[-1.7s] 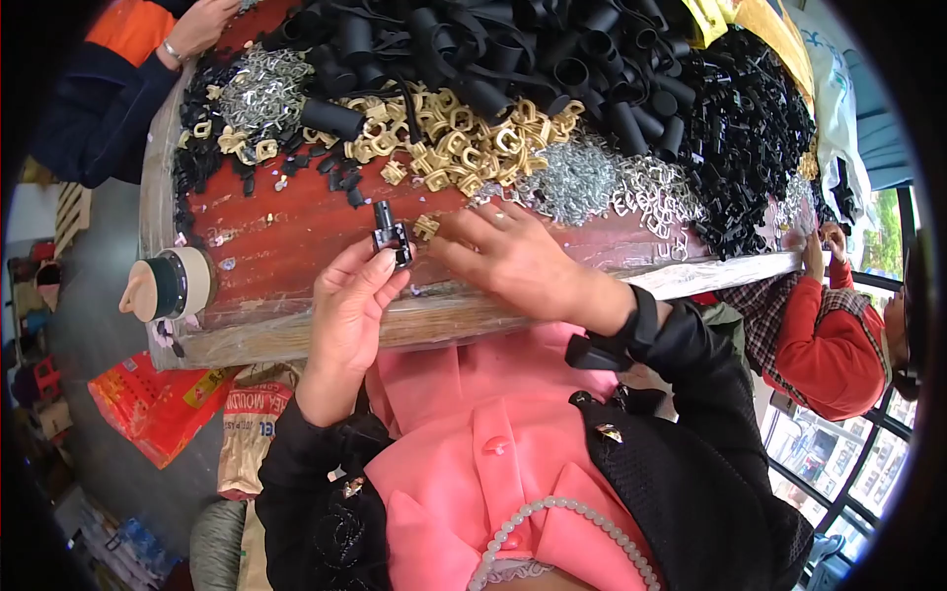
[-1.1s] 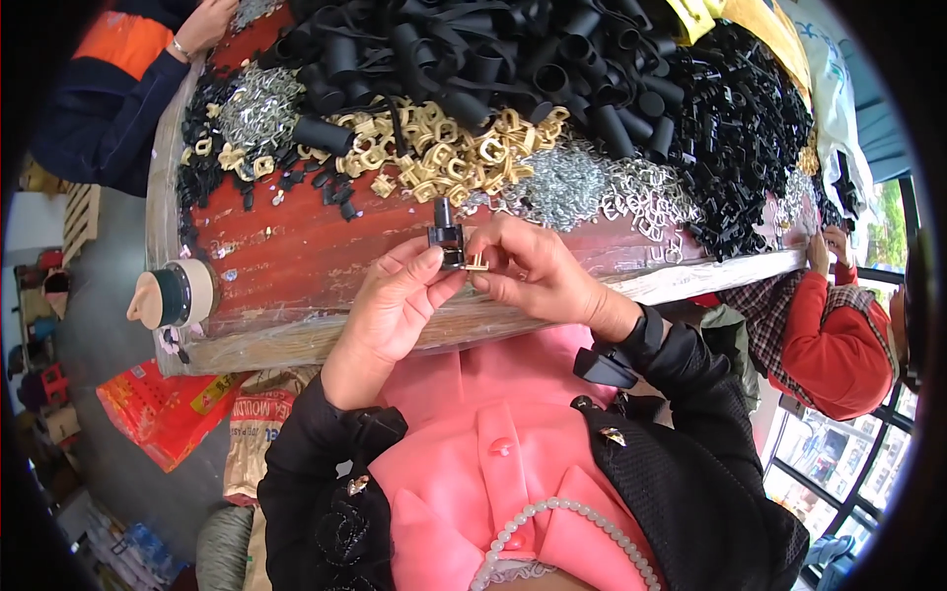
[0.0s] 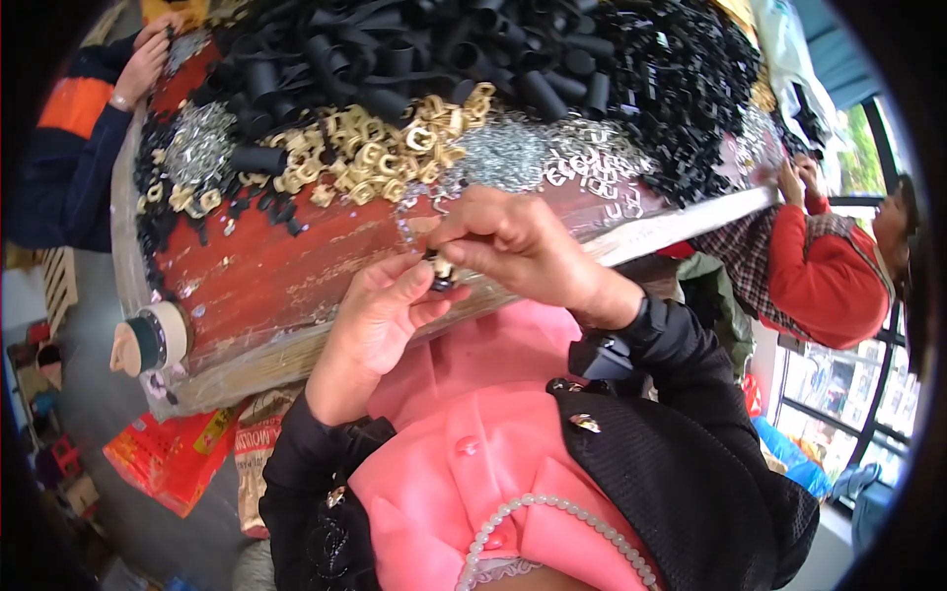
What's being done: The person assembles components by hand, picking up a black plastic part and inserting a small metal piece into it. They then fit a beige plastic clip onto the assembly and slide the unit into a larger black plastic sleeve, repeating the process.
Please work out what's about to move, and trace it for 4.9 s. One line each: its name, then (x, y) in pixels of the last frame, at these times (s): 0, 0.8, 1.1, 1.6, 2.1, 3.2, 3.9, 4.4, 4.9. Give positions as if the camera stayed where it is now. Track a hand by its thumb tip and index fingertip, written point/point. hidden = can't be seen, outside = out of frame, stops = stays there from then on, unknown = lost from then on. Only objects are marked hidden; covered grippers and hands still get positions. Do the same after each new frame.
black plastic lock body: (440, 270) (422, 233) (402, 239) (417, 237) (414, 235) (419, 238) (509, 191) (517, 205) (507, 190)
beige plastic clip: (441, 266) (421, 240) (400, 245) (417, 243) (413, 241) (420, 246) (509, 197) (504, 200) (500, 202)
black plastic sleeve: (598, 92) (598, 92) (598, 92) (566, 88) (547, 112) stops
left hand: (415, 265)/(438, 255) (412, 240)/(427, 231) (391, 246)/(407, 234) (407, 244)/(422, 233) (407, 241)/(420, 228) (409, 246)/(421, 234) (507, 203)/(516, 194) (505, 209)/(523, 215) (486, 192)/(502, 203)
right hand: (451, 251)/(447, 243) (612, 169)/(611, 158) (640, 129)/(639, 116) (559, 115)/(568, 89) (619, 134)/(612, 121) (602, 147)/(596, 135) (532, 196)/(524, 187) (518, 225)/(520, 194) (563, 134)/(562, 89)

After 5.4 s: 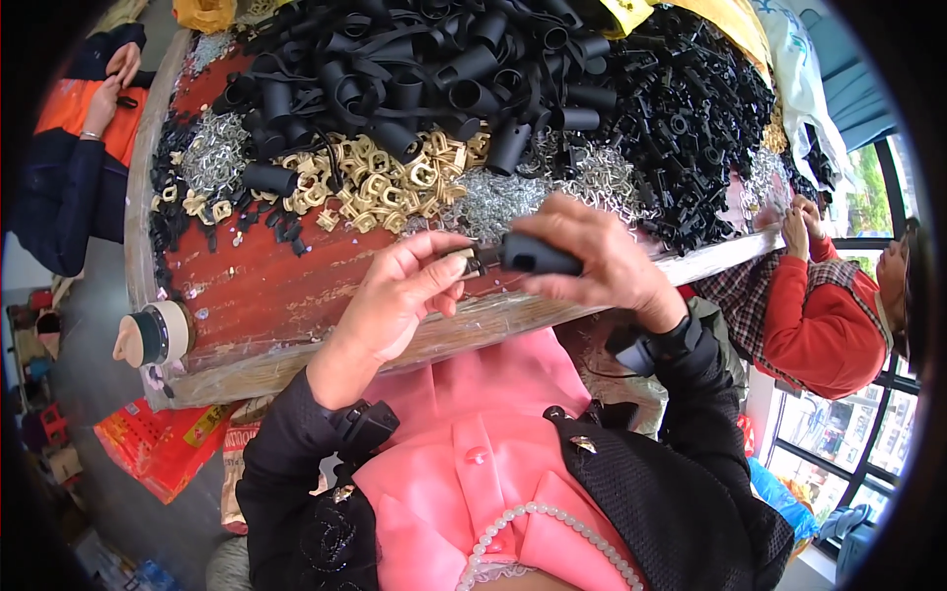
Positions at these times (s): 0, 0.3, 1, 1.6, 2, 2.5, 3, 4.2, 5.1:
black plastic lock body: (481, 259) (462, 285) (467, 276) hidden hidden hidden hidden hidden hidden
beige plastic clip: (463, 262) (467, 287) hidden hidden hidden hidden hidden hidden hidden
black plastic sleeve: (540, 256) (521, 287) (508, 288) (597, 285) hidden hidden hidden hidden hidden
left hand: (455, 259)/(468, 245) (473, 292)/(478, 275) (485, 275)/(490, 254) (484, 292)/(472, 244) (285, 207)/(269, 189) (251, 208)/(237, 197) (420, 167)/(419, 133) (406, 264)/(413, 247) (457, 267)/(455, 249)
right hand: (537, 282)/(525, 218) (518, 328)/(494, 265) (482, 316)/(481, 262) (595, 310)/(573, 251) (729, 331)/(734, 324) (654, 262)/(660, 245) (587, 268)/(587, 248) (489, 295)/(482, 281) (512, 261)/(511, 254)

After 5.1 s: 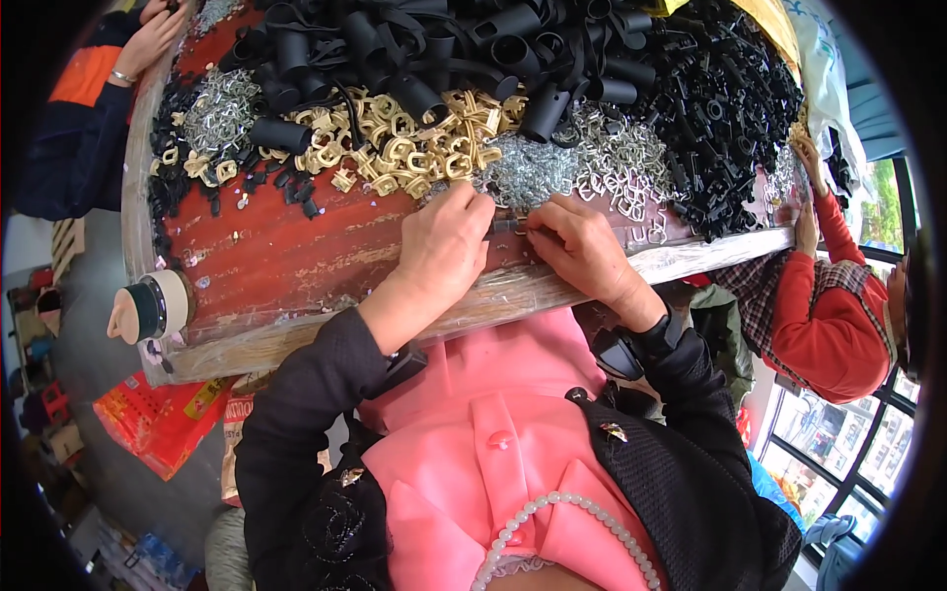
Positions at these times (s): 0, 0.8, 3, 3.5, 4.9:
U-shaped metal piece: hidden hidden hidden (613, 180) (540, 247)
left hand: (479, 236)/(480, 217) (461, 228)/(470, 217) (501, 254)/(526, 240) (504, 253)/(522, 241) (501, 256)/(520, 231)
right hand: (538, 233)/(538, 225) (539, 240)/(538, 228) (548, 243)/(553, 229) (626, 179)/(629, 185) (558, 254)/(561, 251)

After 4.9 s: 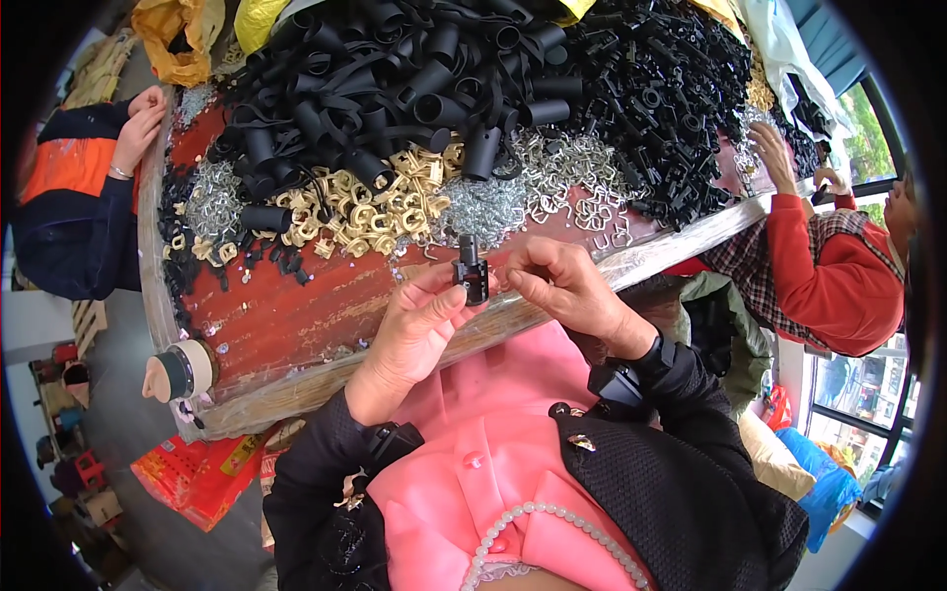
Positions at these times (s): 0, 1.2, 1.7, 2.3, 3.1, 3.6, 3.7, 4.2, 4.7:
black plastic lock body: (471, 272) (402, 271) (415, 256) (438, 257) (458, 283) (484, 266) (484, 259) (464, 264) (475, 274)
beige plastic clip: hidden (406, 206) (444, 256) (457, 260) (458, 291) (482, 269) (484, 266) (464, 271) (474, 283)
left hand: (453, 291)/(470, 267) (394, 287)/(405, 274) (406, 271)/(417, 258) (429, 274)/(438, 258) (436, 292)/(461, 285) (464, 270)/(480, 268) (467, 266)/(482, 264) (450, 273)/(467, 266) (465, 281)/(481, 271)
right hand: (512, 280)/(517, 276) (434, 236)/(433, 227) (455, 252)/(456, 250) (459, 249)/(466, 266) (470, 284)/(474, 277) (492, 263)/(496, 259) (503, 247)/(505, 242) (557, 141)/(559, 132) (483, 280)/(483, 263)

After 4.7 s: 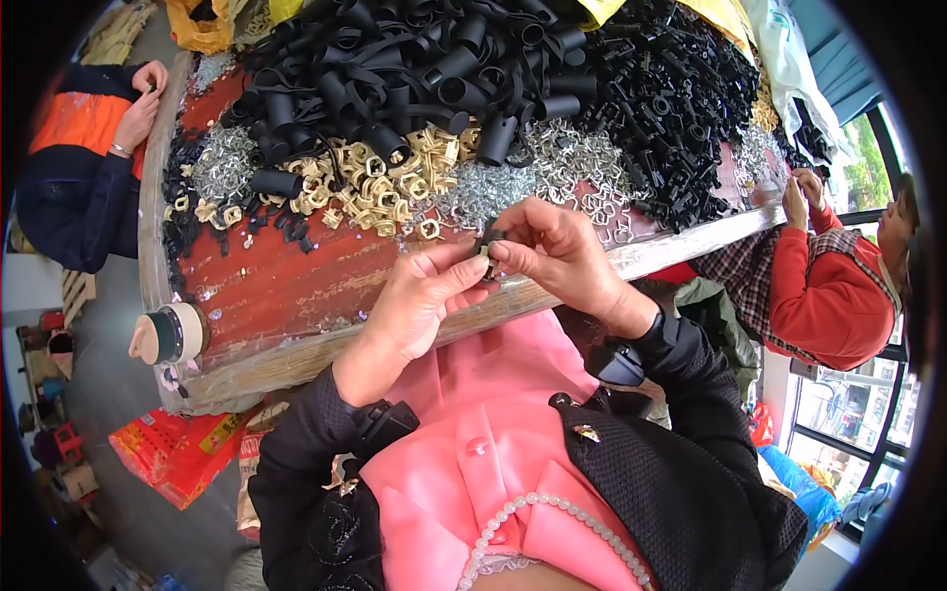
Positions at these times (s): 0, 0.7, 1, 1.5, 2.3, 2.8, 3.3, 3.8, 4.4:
black plastic lock body: (485, 251) (485, 232) (468, 226) (460, 245) (473, 267) (478, 265) hidden hidden hidden
beige plastic clip: (484, 260) (479, 240) (463, 234) (452, 254) (476, 265) hidden hidden hidden hidden
black plastic sleeve with strap: (558, 106) (558, 106) (568, 111) (618, 163) (509, 258) (507, 274) (527, 285) (533, 290) hidden
left hand: (476, 256)/(491, 249) (481, 242)/(493, 238) (459, 234)/(469, 227) (443, 251)/(455, 238) (484, 270)/(491, 253) (488, 258)/(495, 242) (486, 246)/(486, 218) (538, 220)/(529, 176) (546, 268)/(538, 229)
right hand: (494, 256)/(494, 241) (562, 133)/(562, 107) (576, 124)/(574, 95) (643, 140)/(602, 134) (519, 223)/(500, 226) (511, 249)/(495, 233) (511, 355)/(481, 239) (521, 332)/(508, 272) (647, 207)/(653, 184)

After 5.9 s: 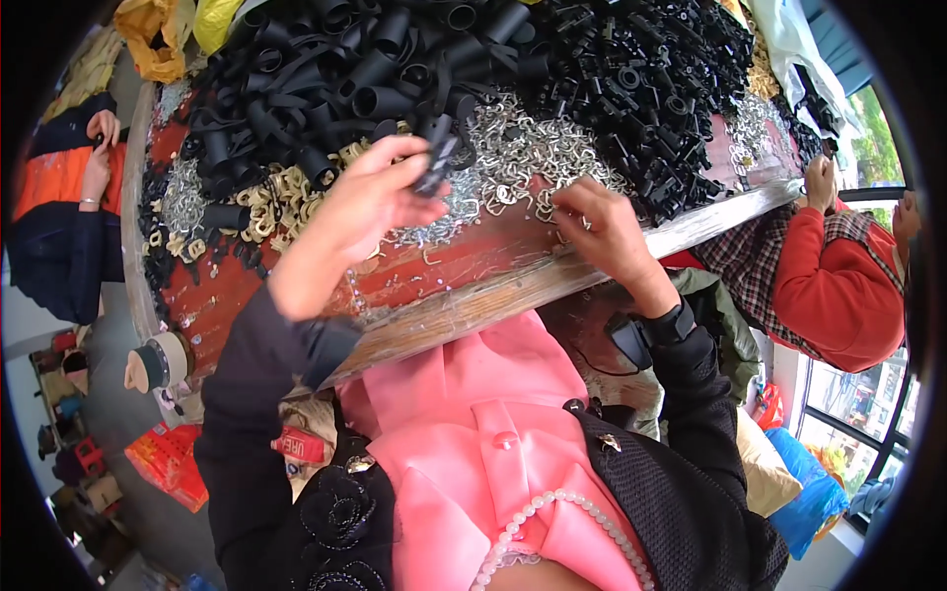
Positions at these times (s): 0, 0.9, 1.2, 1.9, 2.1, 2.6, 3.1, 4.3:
black plastic lock body: (435, 160) (349, 295) (382, 295) (386, 255) (400, 257) (405, 279) (416, 302) (414, 246)
left hand: (430, 163)/(435, 152) (376, 305)/(379, 280) (401, 297)/(392, 283) (386, 253)/(404, 246) (381, 265)/(406, 245) (381, 286)/(409, 269) (407, 309)/(427, 296) (399, 261)/(415, 250)
right hand: (564, 213)/(559, 197) (415, 285)/(422, 280) (408, 284)/(414, 293) (433, 271)/(425, 259) (428, 279)/(417, 266) (423, 297)/(415, 289) (429, 313)/(430, 307) (521, 177)/(514, 193)

